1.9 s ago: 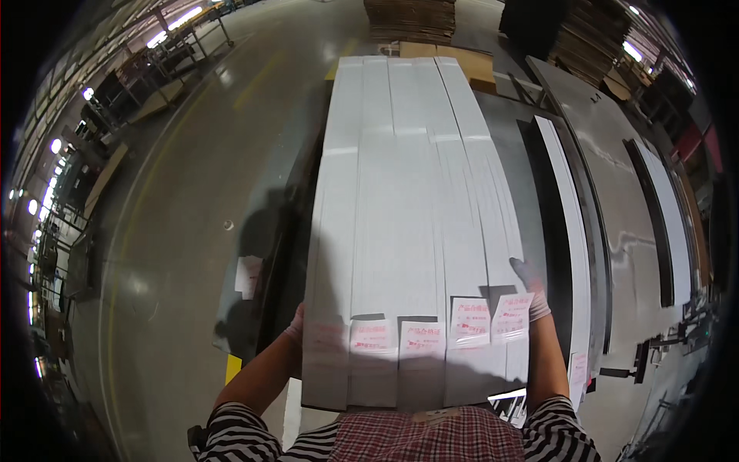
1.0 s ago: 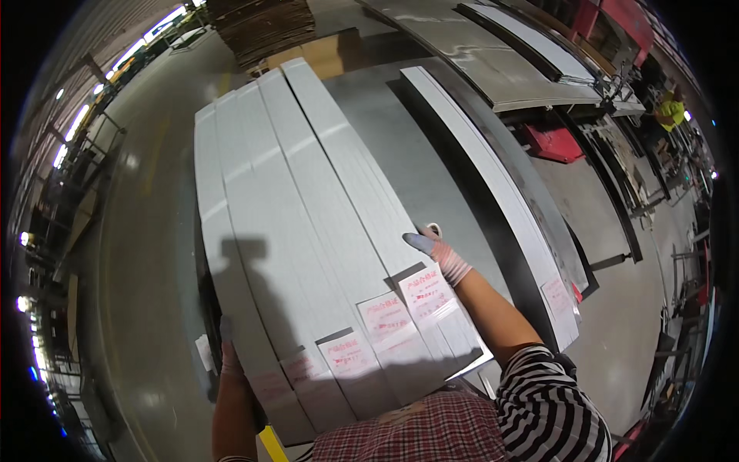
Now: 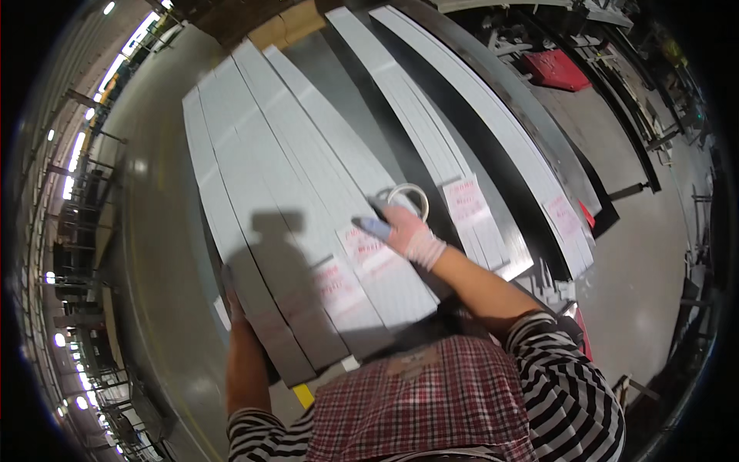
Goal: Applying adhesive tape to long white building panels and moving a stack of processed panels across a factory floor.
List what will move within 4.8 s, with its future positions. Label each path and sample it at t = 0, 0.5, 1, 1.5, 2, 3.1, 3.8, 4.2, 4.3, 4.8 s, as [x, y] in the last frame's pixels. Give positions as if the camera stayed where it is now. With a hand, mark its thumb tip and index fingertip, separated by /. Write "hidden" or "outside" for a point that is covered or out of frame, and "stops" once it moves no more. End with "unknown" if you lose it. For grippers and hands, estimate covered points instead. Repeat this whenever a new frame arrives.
long white panel bundle with pink label: [497, 113] [497, 113] [497, 113] [497, 113] [497, 113] [497, 113] [495, 128] [490, 137] [489, 133] [528, 181]
long white panel bundle with pink label: [344, 173] [331, 176] [323, 162] [295, 161] [300, 145] stops
roll of clear tape: [406, 203] [406, 203] [406, 203] [406, 203] [438, 95] hidden [595, 335] stops
worn red bench: [581, 329] [581, 329] [581, 329] [581, 329] hidden [572, 367] [596, 348] stops
left hand: [226, 265]/[254, 254] [230, 280]/[260, 263] [231, 274]/[259, 258] [225, 276]/[251, 262] [236, 271]/[255, 257] [542, 324]/[537, 296] [563, 228]/[565, 202] [530, 237]/[553, 201] [526, 237]/[552, 206] [558, 288]/[581, 270]
right hand: [366, 222]/[374, 201] [408, 235]/[415, 219] [377, 194]/[381, 186] [308, 146]/[308, 141] [397, 126]/[409, 106] [584, 343]/[582, 345] [587, 327]/[594, 303] [575, 250]/[557, 246] [570, 247]/[554, 242] [584, 331]/[588, 314]

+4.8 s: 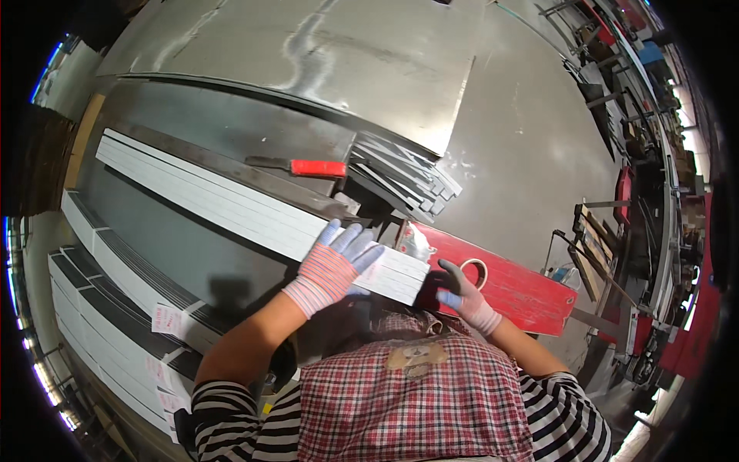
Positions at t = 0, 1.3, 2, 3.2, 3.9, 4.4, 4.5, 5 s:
long white panel bundle with pink label: [245, 215] [252, 210] [256, 213] [250, 215] [366, 248] [368, 261] [368, 261] [356, 253]
roll of clear tape: [471, 274] [389, 198] [398, 221] [346, 270] [421, 238] [405, 288] [387, 287] [374, 272]
left hand: [364, 282]/[378, 246] [369, 291]/[371, 286] [373, 226]/[374, 208] [364, 271]/[347, 260] [380, 263]/[362, 265] [408, 301]/[385, 298] [396, 312]/[393, 317] [370, 277]/[361, 276]
right hand: [437, 298]/[439, 265] [395, 231]/[394, 220] [386, 283]/[370, 264] [372, 201]/[367, 196] [431, 244]/[418, 232] [428, 313]/[388, 324] [413, 297]/[370, 305] [392, 294]/[376, 252]

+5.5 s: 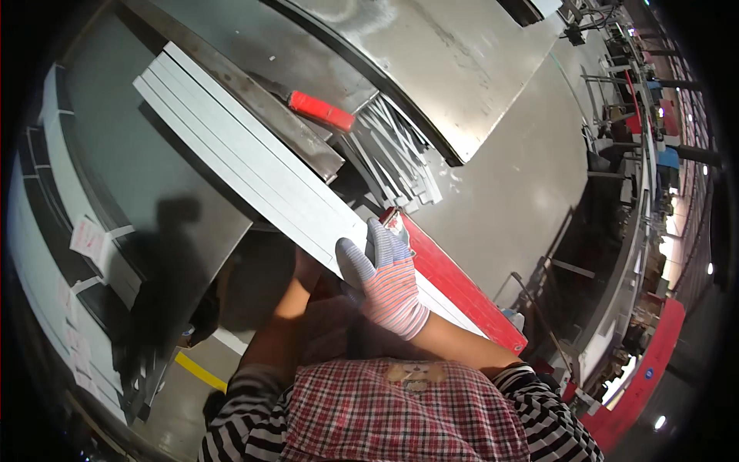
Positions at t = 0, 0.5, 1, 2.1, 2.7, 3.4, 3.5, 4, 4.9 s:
long white panel bundle with pink label: [335, 237] [328, 207] [338, 182] [463, 332] [459, 330] [454, 320] [457, 320] [479, 352] [470, 345]
roll of clear tape: [344, 236] [335, 219] hidden hidden [402, 192] [383, 199] [387, 201] [412, 210] [475, 236]
left hand: [315, 234]/[326, 226] [348, 246]/[324, 230] [383, 237]/[359, 208] [389, 289]/[358, 278] [349, 269]/[347, 267] [373, 197]/[380, 189] [342, 216]/[358, 214] [353, 240]/[331, 220] [433, 282]/[428, 261]
right hand: [353, 282]/[346, 241] [370, 258]/[344, 230] [406, 172]/[413, 164] [439, 208]/[436, 205] [397, 202]/[390, 192] [372, 294]/[371, 252] [374, 292]/[372, 252] [385, 285]/[390, 234] [486, 257]/[493, 201]

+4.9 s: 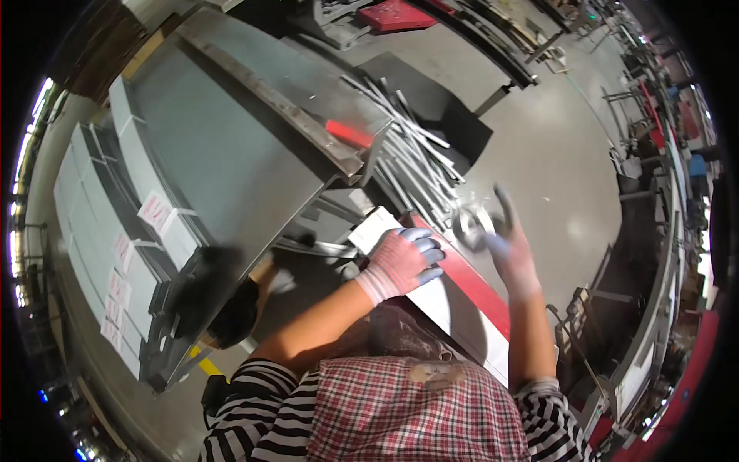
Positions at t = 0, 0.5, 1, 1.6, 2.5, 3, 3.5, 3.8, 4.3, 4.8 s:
long white panel bundle with pink label: [462, 312] [502, 370] [514, 446] [320, 440] [425, 357] [63, 177] [122, 141] [148, 127] [111, 164] [111, 164]
roll of clear tape: [471, 228] hidden hidden hidden hidden hidden hidden hidden [129, 124] [122, 332]
left hand: [439, 273]/[436, 256] [484, 374]/[521, 354] [440, 424]/[481, 402] [325, 407]/[329, 386] [341, 338]/[416, 312] [85, 168]/[64, 139] [132, 201]/[122, 184] [130, 202]/[115, 186] [125, 206]/[108, 191] [127, 342]/[128, 333]
right hand: [481, 244]/[486, 199] [468, 399]/[465, 388] [565, 441]/[572, 418] [321, 449]/[313, 425] [580, 372]/[590, 368] [194, 295]/[194, 223] [167, 184]/[178, 172] [150, 122]/[159, 123] [121, 124]/[125, 128] [111, 242]/[114, 209]

